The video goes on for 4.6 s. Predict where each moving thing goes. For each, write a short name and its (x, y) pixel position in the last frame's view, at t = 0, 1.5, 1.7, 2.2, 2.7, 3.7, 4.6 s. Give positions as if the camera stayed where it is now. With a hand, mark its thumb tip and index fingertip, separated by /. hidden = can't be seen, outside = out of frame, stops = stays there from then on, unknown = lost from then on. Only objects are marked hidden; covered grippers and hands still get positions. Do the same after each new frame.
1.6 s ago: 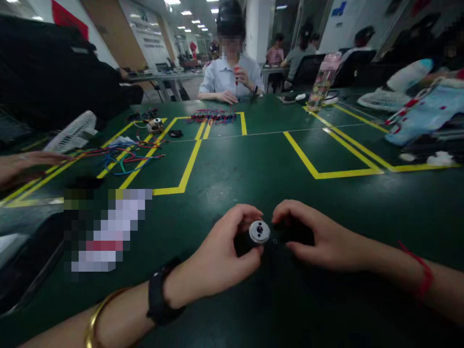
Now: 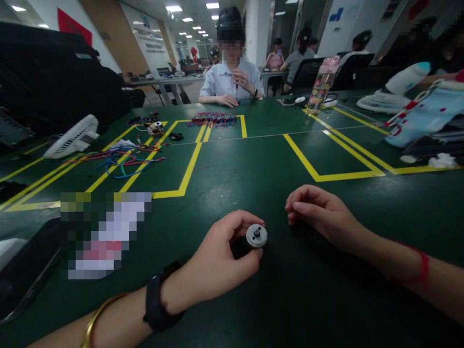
tiny dark metal gear: (256, 233) (276, 244) (272, 241) (263, 231) (264, 231) (263, 232) (277, 244)
left hand: (260, 251)/(267, 228) (251, 249)/(255, 210) (253, 248)/(256, 214) (266, 251)/(265, 229) (266, 252)/(264, 229) (273, 254)/(264, 232) (261, 253)/(264, 229)
right hand: (294, 205)/(293, 205) (289, 218)/(284, 210) (281, 255)/(274, 248) (267, 234)/(260, 229) (281, 210)/(278, 207) (270, 231)/(265, 227) (288, 215)/(283, 212)

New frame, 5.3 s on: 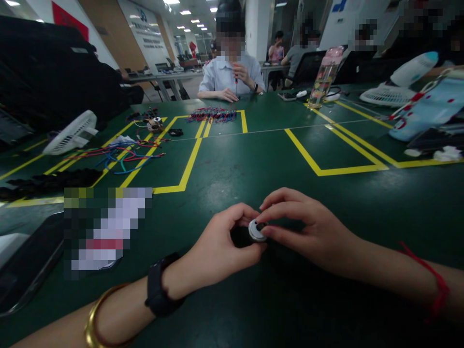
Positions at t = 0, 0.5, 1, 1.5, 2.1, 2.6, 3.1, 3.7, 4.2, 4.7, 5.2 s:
tiny dark metal gear: (260, 227) (257, 226) (256, 224) (257, 225) (258, 224) (275, 238) (266, 232) (257, 224) (255, 224) (267, 230) (276, 235)
left hand: (264, 244)/(264, 230) (265, 244)/(264, 227) (260, 243)/(265, 220) (260, 243)/(264, 222) (258, 244)/(266, 222) (256, 243)/(265, 221) (258, 243)/(261, 226) (259, 243)/(265, 222) stops
right hand: (265, 232)/(255, 226) (272, 235)/(252, 224) (292, 194)/(287, 192) (277, 225)/(262, 218) (281, 247)/(275, 241) (282, 247)/(270, 230) (260, 227)/(253, 227) (283, 215)/(275, 209) (260, 227)/(255, 221) (281, 243)/(275, 237) (291, 208)/(284, 208)

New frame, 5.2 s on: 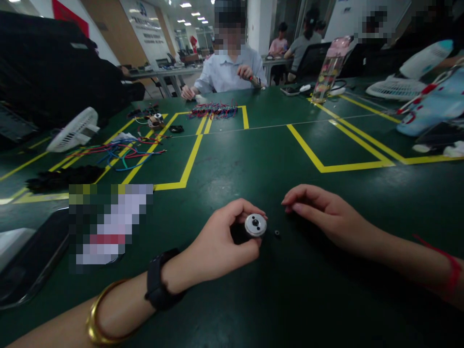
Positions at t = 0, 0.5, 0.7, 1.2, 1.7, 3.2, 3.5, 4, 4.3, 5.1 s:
tiny dark metal gear: (277, 233) (266, 215) (263, 217) (256, 221) (257, 222) hidden (256, 221) (259, 221) (256, 222) (262, 208)
left hand: (257, 241)/(265, 219) (256, 241)/(262, 221) (258, 240)/(261, 225) (258, 242)/(267, 220) (259, 241)/(266, 220) (267, 246)/(263, 218) (267, 244)/(259, 224) (267, 246)/(263, 220) (265, 244)/(262, 218) (264, 244)/(261, 220)
right hand: (292, 206)/(286, 206) (272, 220)/(265, 217) (261, 225)/(256, 226) (288, 204)/(298, 216) (281, 219)/(281, 220) (283, 231)/(278, 228) (264, 226)/(259, 223) (281, 215)/(272, 199) (292, 192)/(289, 190) (270, 212)/(267, 211)

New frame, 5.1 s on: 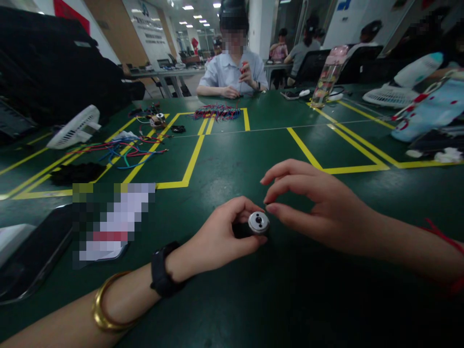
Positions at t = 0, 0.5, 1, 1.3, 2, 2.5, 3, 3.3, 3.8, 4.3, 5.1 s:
tiny dark metal gear: (265, 206) (279, 233) (270, 221) (264, 213) (258, 220) (259, 220) (270, 206) (274, 216) (280, 230) (270, 213) (259, 221)
right hand: (272, 210)/(270, 209) (287, 219)/(282, 213) (285, 240)/(276, 235) (267, 216)/(264, 212) (291, 193)/(283, 191) (280, 217)/(271, 212) (275, 209)/(273, 206) (285, 235)/(281, 233) (299, 190)/(296, 191) (276, 218)/(270, 214) (270, 222)/(261, 218)

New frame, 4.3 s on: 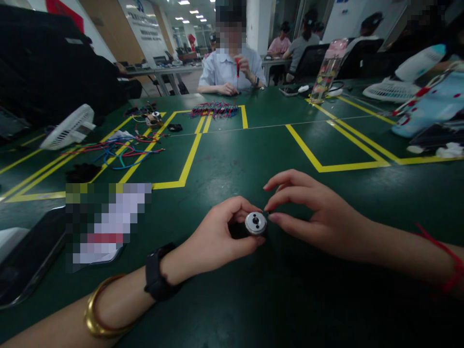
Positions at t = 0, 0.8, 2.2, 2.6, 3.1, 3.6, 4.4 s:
tiny dark metal gear: (268, 214) (257, 222) (274, 215) (278, 233) (278, 233) (271, 216) (257, 222)
right hand: (274, 218)/(268, 214) (268, 223)/(258, 219) (277, 219)/(274, 215) (286, 236)/(277, 225) (297, 191)/(293, 190) (276, 221)/(271, 216) (288, 191)/(286, 194)

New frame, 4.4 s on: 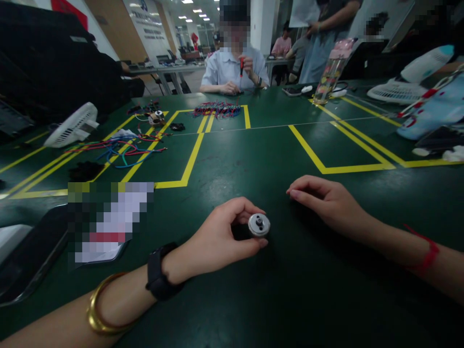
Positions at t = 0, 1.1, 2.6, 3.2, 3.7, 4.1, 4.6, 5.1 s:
tiny dark metal gear: (260, 222) (269, 207) hidden (260, 219) (259, 220) (268, 226) (281, 234) (281, 234)
right hand: (292, 192)/(289, 194) (274, 215)/(272, 211) (264, 222)/(258, 218) (289, 208)/(288, 204) (287, 221)/(287, 220) (265, 222)/(262, 220) (287, 244)/(281, 233) (299, 193)/(296, 192)

